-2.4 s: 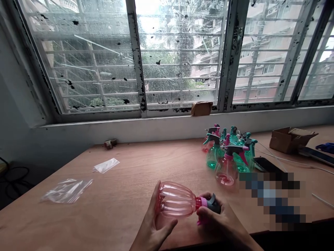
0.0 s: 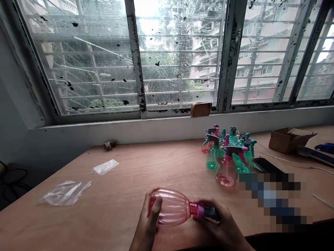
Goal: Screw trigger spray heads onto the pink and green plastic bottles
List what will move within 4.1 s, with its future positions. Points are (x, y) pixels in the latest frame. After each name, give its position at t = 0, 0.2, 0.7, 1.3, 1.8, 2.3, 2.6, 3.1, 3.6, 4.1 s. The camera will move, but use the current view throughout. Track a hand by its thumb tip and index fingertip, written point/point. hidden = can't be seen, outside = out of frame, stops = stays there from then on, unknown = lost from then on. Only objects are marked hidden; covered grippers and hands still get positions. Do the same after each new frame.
pink ribbed plastic bottle: (171, 208) (172, 208) (178, 206) (177, 205) (176, 204) (176, 205) (177, 202) stops
pink and grey trigger spray head: (208, 213) (209, 213) (214, 208) (213, 209) stops
left hand: (159, 195)/(159, 189) (161, 197)/(159, 187) (171, 219)/(162, 187) (174, 222)/(159, 185) (168, 209)/(161, 187) (170, 213)/(161, 186) (172, 218)/(160, 185) (172, 217)/(160, 186) (168, 211)/(161, 188) (167, 211)/(162, 186)
right hand: (195, 217)/(195, 205) (195, 219)/(197, 208) (202, 210)/(201, 205) (200, 213)/(201, 208) stops

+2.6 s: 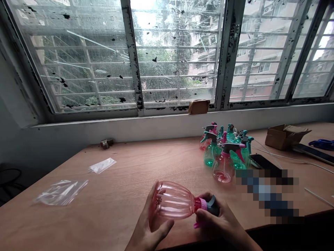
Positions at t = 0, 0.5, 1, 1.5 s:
left hand: (169, 216)/(157, 183) (169, 215)/(157, 185) (165, 210)/(159, 186) (164, 210)/(159, 185)

